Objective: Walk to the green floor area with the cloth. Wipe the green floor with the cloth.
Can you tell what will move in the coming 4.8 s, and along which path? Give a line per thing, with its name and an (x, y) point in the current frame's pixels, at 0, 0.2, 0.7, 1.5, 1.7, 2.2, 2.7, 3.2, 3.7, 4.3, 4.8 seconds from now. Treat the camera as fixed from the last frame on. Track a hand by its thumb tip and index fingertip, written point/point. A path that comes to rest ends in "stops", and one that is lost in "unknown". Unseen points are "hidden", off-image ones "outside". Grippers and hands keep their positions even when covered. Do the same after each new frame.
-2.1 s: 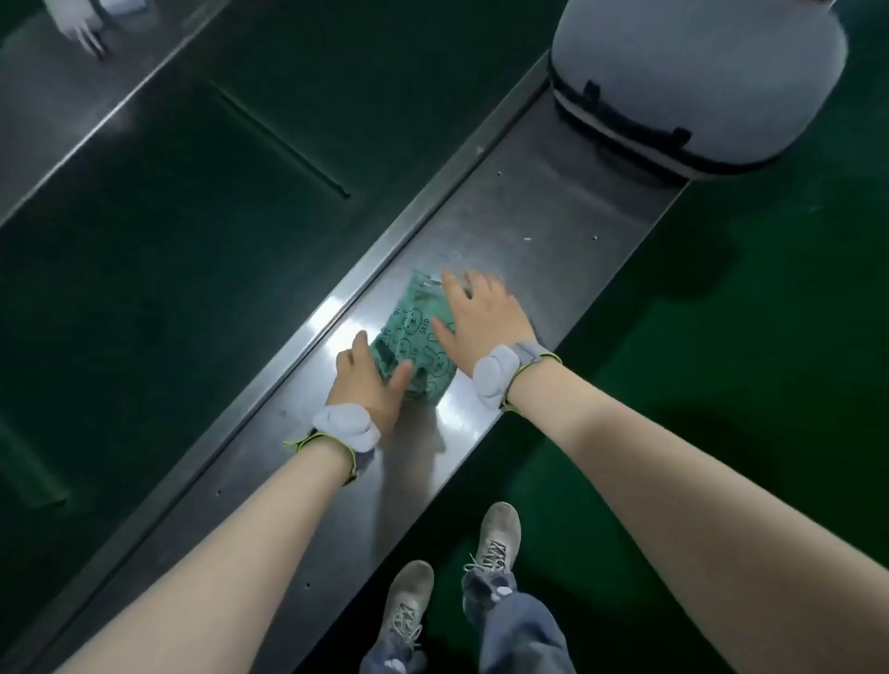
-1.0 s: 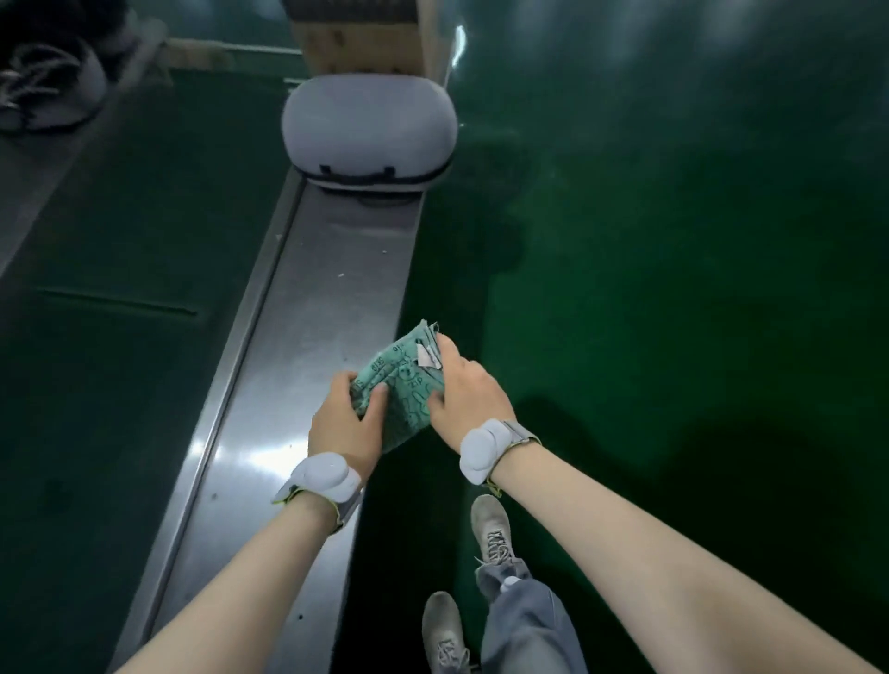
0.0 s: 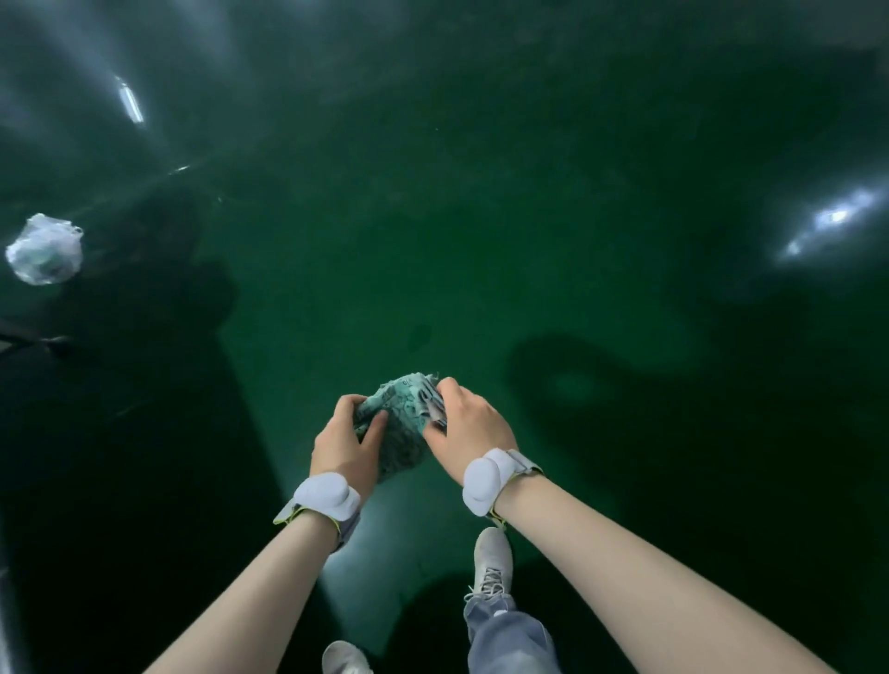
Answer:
green patterned cloth: (401, 417) (429, 384) (412, 332) (424, 362) (422, 357) (416, 353) (410, 323) (398, 299) (398, 353) (394, 369) (355, 323)
left hand: (382, 410)/(371, 407) (407, 373)/(395, 373) (394, 343)/(387, 327) (402, 368)/(403, 360) (401, 357)/(400, 355) (407, 358)/(402, 354) (401, 328)/(395, 322) (390, 316)/(386, 299) (389, 366)/(385, 357) (384, 377)/(379, 374) (349, 337)/(341, 323)
right hand: (432, 418)/(445, 409) (461, 381)/(478, 371) (435, 328)/(443, 308) (439, 355)/(438, 350) (435, 349)/(437, 344) (425, 350)/(428, 342) (416, 318)/(419, 311) (406, 297)/(407, 289) (404, 349)/(408, 342) (401, 364)/(404, 357) (362, 319)/(363, 311)

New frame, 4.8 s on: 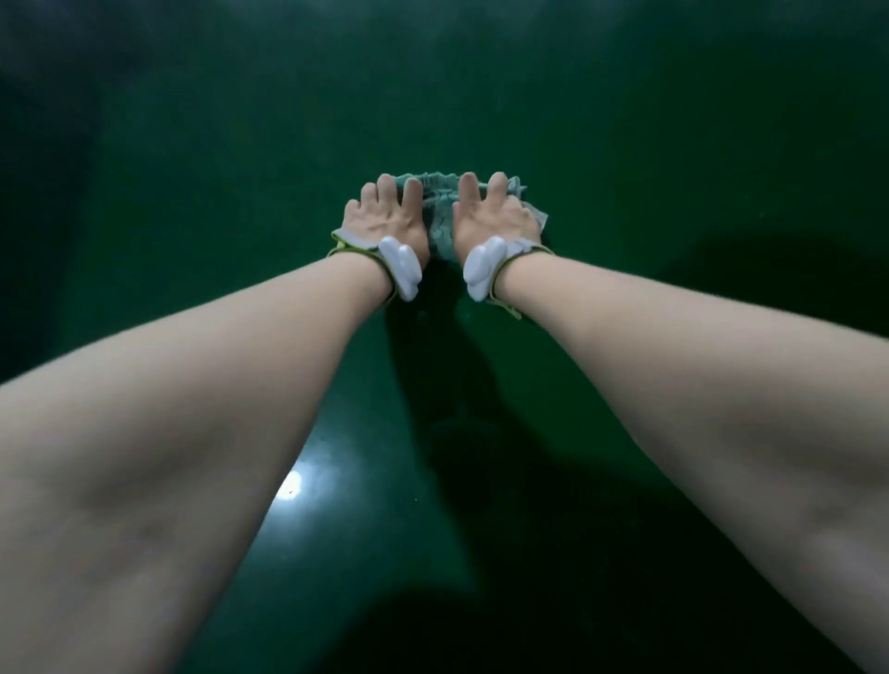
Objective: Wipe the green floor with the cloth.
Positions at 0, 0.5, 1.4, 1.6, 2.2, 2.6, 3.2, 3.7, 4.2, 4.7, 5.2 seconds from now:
green patterned cloth: (440, 214) (389, 261) (372, 386) (350, 308) (310, 196) (309, 309) (405, 516) (447, 411) (494, 353) (513, 478) (646, 447)
left hand: (407, 244)/(403, 197) (347, 295)/(351, 252) (338, 408)/(330, 387) (318, 320)/(309, 296) (272, 277)/(273, 197) (277, 397)/(270, 312) (359, 550)/(356, 532) (412, 415)/(405, 389) (448, 383)/(453, 344) (475, 490)/(469, 460) (617, 442)/(615, 406)
right hand: (464, 212)/(474, 192) (415, 253)/(421, 232) (399, 388)/(403, 355) (373, 306)/(377, 278) (342, 196)/(343, 176) (333, 303)/(337, 279) (434, 520)/(437, 486) (469, 410)/(487, 387) (526, 355)/(531, 335) (540, 485)/(551, 452) (677, 461)/(700, 443)

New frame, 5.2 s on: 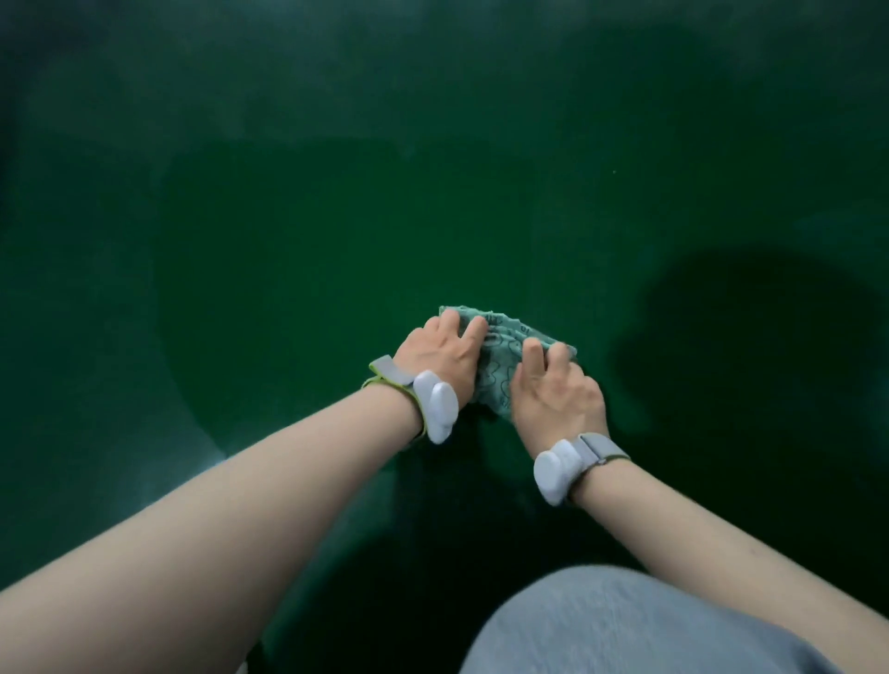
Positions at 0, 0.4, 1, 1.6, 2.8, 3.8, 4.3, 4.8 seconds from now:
green patterned cloth: (499, 361) (547, 234) (537, 207) (421, 364) (405, 163) (335, 283) (286, 373) (209, 301)
left hand: (474, 358)/(473, 330) (496, 265)/(520, 209) (488, 253)/(506, 197) (384, 379)/(381, 356) (381, 199)/(376, 157) (306, 297)/(303, 274) (246, 398)/(248, 371) (191, 338)/(173, 298)
right hand: (524, 371)/(540, 354) (572, 243)/(582, 226) (568, 217)/(568, 194) (448, 373)/(455, 347) (418, 159)/(430, 148) (359, 286)/(358, 262) (313, 367)/(306, 344) (225, 295)/(227, 277)

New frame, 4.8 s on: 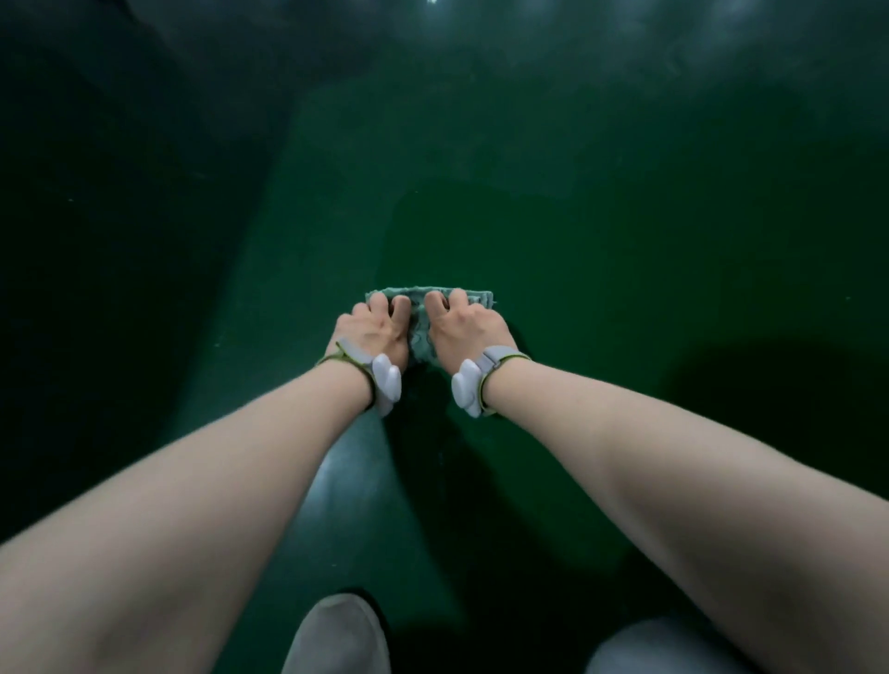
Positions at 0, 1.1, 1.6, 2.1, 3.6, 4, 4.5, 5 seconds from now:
green patterned cloth: (421, 322) (379, 339) (398, 476) (377, 430) (317, 359) (359, 472) (434, 500) (589, 457)
left hand: (394, 350)/(392, 311) (349, 372)/(349, 326) (366, 494)/(365, 467) (344, 467)/(339, 419) (279, 447)/(283, 352) (328, 508)/(321, 473) (405, 495)/(401, 480) (519, 509)/(554, 430)
right hand: (438, 321)/(443, 305) (401, 338)/(398, 320) (430, 471)/(417, 448) (396, 423)/(393, 404) (348, 350)/(334, 327) (383, 456)/(376, 439) (463, 489)/(459, 476) (613, 449)/(618, 436)

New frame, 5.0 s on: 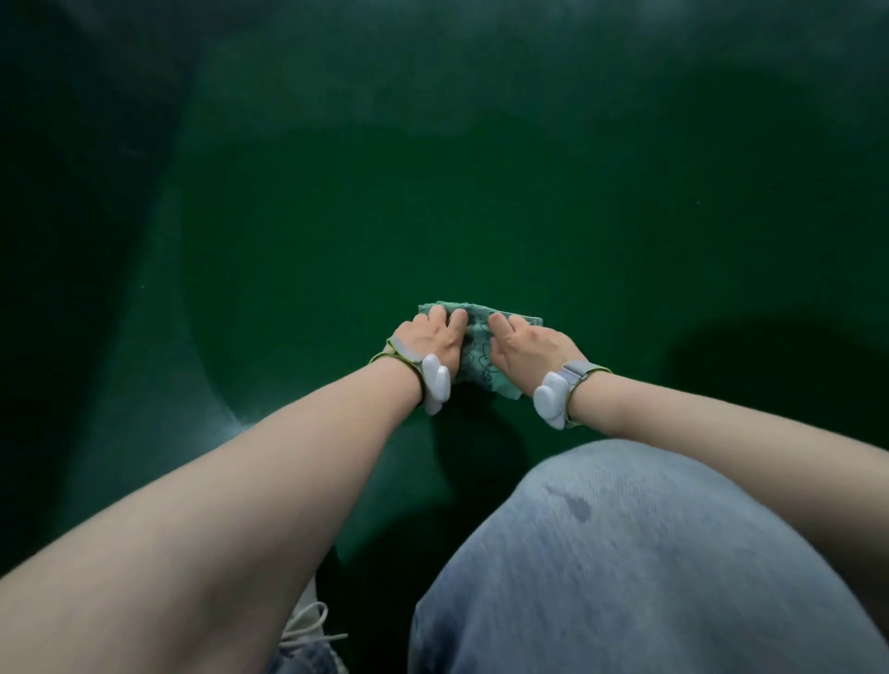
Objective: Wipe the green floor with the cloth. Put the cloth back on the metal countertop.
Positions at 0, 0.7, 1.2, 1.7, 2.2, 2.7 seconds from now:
green patterned cloth: (478, 347) (475, 344) (419, 296) hidden hidden hidden
left hand: (422, 396)/(449, 330) (462, 331)/(428, 340) (373, 295)/(355, 289) unknown
right hand: (495, 337)/(501, 328) (498, 338)/(518, 337) (460, 281)/(475, 278) unknown

